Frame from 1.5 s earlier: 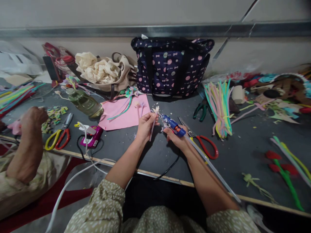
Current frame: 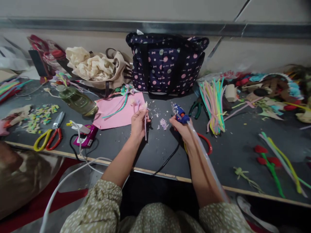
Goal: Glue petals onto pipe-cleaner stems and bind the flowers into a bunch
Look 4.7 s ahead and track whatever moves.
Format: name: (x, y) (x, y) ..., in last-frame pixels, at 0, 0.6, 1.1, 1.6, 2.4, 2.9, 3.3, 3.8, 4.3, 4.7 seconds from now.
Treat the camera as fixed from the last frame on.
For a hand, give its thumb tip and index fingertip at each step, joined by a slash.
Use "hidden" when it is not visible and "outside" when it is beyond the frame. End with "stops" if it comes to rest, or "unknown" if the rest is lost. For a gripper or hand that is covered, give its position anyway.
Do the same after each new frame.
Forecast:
blue hot glue gun: (180, 115) (172, 113) (171, 113) (167, 118) (184, 115) (181, 116) (179, 112) (171, 108) (175, 110) (183, 105)
pale flower on a lilac pipe-cleaner stem: (145, 117) (143, 118) (143, 117) (144, 116) (164, 124) (163, 125) (158, 126) (154, 124) (156, 125) (158, 125)
left hand: (148, 109)/(147, 111) (143, 107)/(144, 111) (143, 108)/(145, 111) (145, 108)/(146, 112) (167, 119)/(167, 121) (166, 120)/(165, 122) (160, 120)/(159, 121) (155, 119)/(155, 120) (158, 119)/(159, 122) (160, 122)/(161, 124)
right hand: (171, 119)/(173, 121) (167, 120)/(169, 118) (168, 120)/(168, 117) (166, 124)/(166, 121) (171, 121)/(174, 120) (170, 121)/(171, 120) (167, 116)/(170, 116) (160, 117)/(161, 116) (164, 117)/(167, 115) (169, 113)/(172, 113)

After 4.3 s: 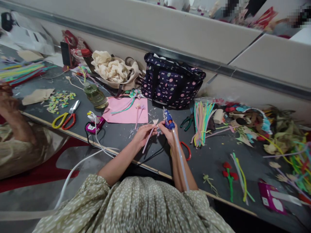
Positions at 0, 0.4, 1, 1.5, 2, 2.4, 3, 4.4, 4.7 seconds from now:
blue hot glue gun: (169, 121) (175, 119) (174, 120) (175, 120) (178, 121) (179, 122) (178, 123) (182, 125) (180, 125)
right hand: (160, 124)/(162, 123) (164, 122)/(166, 123) (163, 123)/(166, 123) (163, 123)/(165, 123) (166, 123)/(169, 123) (166, 123)/(168, 124) (165, 124)/(169, 125) (170, 125)/(172, 126) (167, 125)/(171, 128)

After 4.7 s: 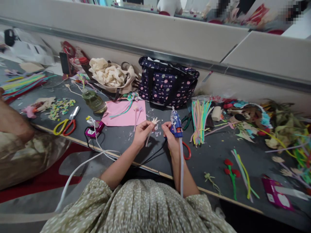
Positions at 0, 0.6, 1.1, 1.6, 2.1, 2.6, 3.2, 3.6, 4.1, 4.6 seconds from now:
blue hot glue gun: (176, 125) (166, 131) (168, 131) (165, 130) (168, 133) (164, 138) (165, 138) (165, 138) (164, 138) (178, 130)
pale flower on a lilac pipe-cleaner stem: (152, 126) (150, 127) (150, 125) (151, 125) (150, 126) (151, 126) (151, 127) (152, 127) (152, 127) (143, 127)
left hand: (154, 125)/(154, 127) (152, 122)/(151, 123) (151, 122)/(151, 123) (155, 124)/(153, 125) (151, 122)/(152, 124) (153, 124)/(152, 126) (153, 124)/(152, 127) (154, 124)/(153, 127) (153, 123)/(152, 127) (145, 121)/(144, 123)
right hand: (164, 126)/(168, 128) (159, 132)/(155, 136) (159, 133)/(157, 135) (154, 132)/(157, 131) (159, 135)/(157, 136) (155, 139)/(156, 140) (156, 141)/(159, 143) (155, 141)/(158, 144) (154, 141)/(159, 146) (169, 130)/(170, 133)

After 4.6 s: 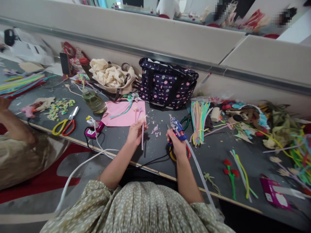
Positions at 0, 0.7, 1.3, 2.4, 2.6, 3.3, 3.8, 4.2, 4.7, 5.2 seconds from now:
blue hot glue gun: (178, 129) (166, 124) (170, 127) (175, 128) (172, 127) (181, 125) (180, 124) (171, 126) (170, 125) (176, 127)
pale flower on a lilac pipe-cleaner stem: (143, 127) (138, 131) (147, 128) (155, 127) (156, 127) (155, 128) (155, 129) (145, 127) (153, 125) (155, 124)
left hand: (146, 121)/(145, 123) (142, 125)/(141, 127) (151, 132)/(150, 133) (160, 132)/(159, 134) (161, 133)/(161, 134) unknown
right hand: (169, 130)/(170, 133) (160, 128)/(162, 128) (163, 129)/(166, 130) (167, 130)/(169, 131) (164, 129)/(166, 130) (170, 126)/(172, 127) (169, 125)/(172, 126) (164, 130)/(167, 130) (163, 128)/(166, 128) (168, 129)/(170, 130)

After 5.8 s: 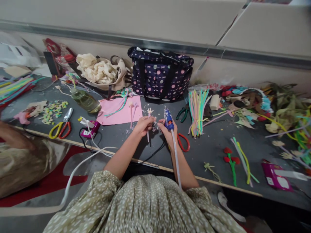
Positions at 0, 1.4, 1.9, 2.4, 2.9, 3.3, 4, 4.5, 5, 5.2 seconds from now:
blue hot glue gun: (169, 120) (166, 119) (167, 120) (167, 119) (163, 119) (165, 119) (167, 121) (165, 116) (165, 116) (163, 115)
pale flower on a lilac pipe-cleaner stem: (149, 119) (148, 123) (150, 125) (151, 126) (151, 125) (150, 124) (142, 119) (145, 123) stops
left hand: (157, 120)/(153, 121) (149, 124)/(150, 127) (150, 127)/(152, 128) (150, 128)/(152, 128) (150, 128)/(152, 129) (149, 126)/(151, 125) (144, 120)/(144, 119) (147, 123)/(147, 122) stops
right hand: (159, 124)/(163, 123) (158, 124)/(160, 123) (158, 125)/(161, 123) (158, 126)/(161, 123) (157, 127)/(159, 124) (157, 125)/(159, 122) (154, 124)/(159, 124) (153, 120)/(158, 120) stops

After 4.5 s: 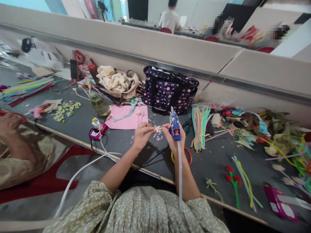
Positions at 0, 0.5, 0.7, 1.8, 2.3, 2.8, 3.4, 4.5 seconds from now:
blue hot glue gun: (175, 126) (175, 125) (172, 124) (178, 128) (184, 129) (179, 138) (186, 158) (176, 128)
pale flower on a lilac pipe-cleaner stem: (155, 130) (156, 130) (157, 131) (155, 131) (149, 128) (146, 131) (147, 138) (159, 131)
left hand: (156, 130)/(157, 129) (157, 131)/(157, 130) (157, 132)/(158, 131) (158, 130)/(156, 132) (151, 126)/(151, 128) (149, 130)/(147, 129) (150, 137)/(147, 135) (162, 132)/(160, 131)
right hand: (164, 128)/(168, 128) (164, 128)/(168, 129) (163, 128)/(167, 128) (167, 129)/(170, 129) (176, 128)/(175, 131) (171, 138)/(170, 140) (177, 161)/(176, 157) (167, 127)/(168, 128)

